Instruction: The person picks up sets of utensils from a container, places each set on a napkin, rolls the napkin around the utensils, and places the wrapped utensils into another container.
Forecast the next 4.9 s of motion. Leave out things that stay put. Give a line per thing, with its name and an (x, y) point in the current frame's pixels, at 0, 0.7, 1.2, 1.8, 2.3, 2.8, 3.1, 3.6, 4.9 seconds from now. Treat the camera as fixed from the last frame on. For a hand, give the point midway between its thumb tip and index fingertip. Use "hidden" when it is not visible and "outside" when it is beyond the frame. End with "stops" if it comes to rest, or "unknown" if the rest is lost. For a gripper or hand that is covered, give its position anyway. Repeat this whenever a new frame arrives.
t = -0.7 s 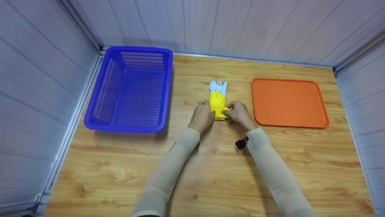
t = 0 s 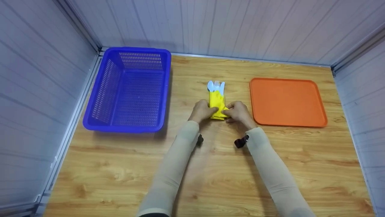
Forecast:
yellow napkin-wrapped utensil set: (217, 101) (216, 102) (220, 98) (219, 101) (215, 99) (216, 99) (220, 98) (224, 100) (180, 70)
left hand: (212, 108) (212, 109) (214, 106) (215, 110) (215, 109) (216, 108) (217, 108) (218, 110) (176, 84)
right hand: (222, 110) (220, 110) (224, 110) (225, 113) (225, 110) (225, 107) (226, 110) (228, 115) (223, 112)

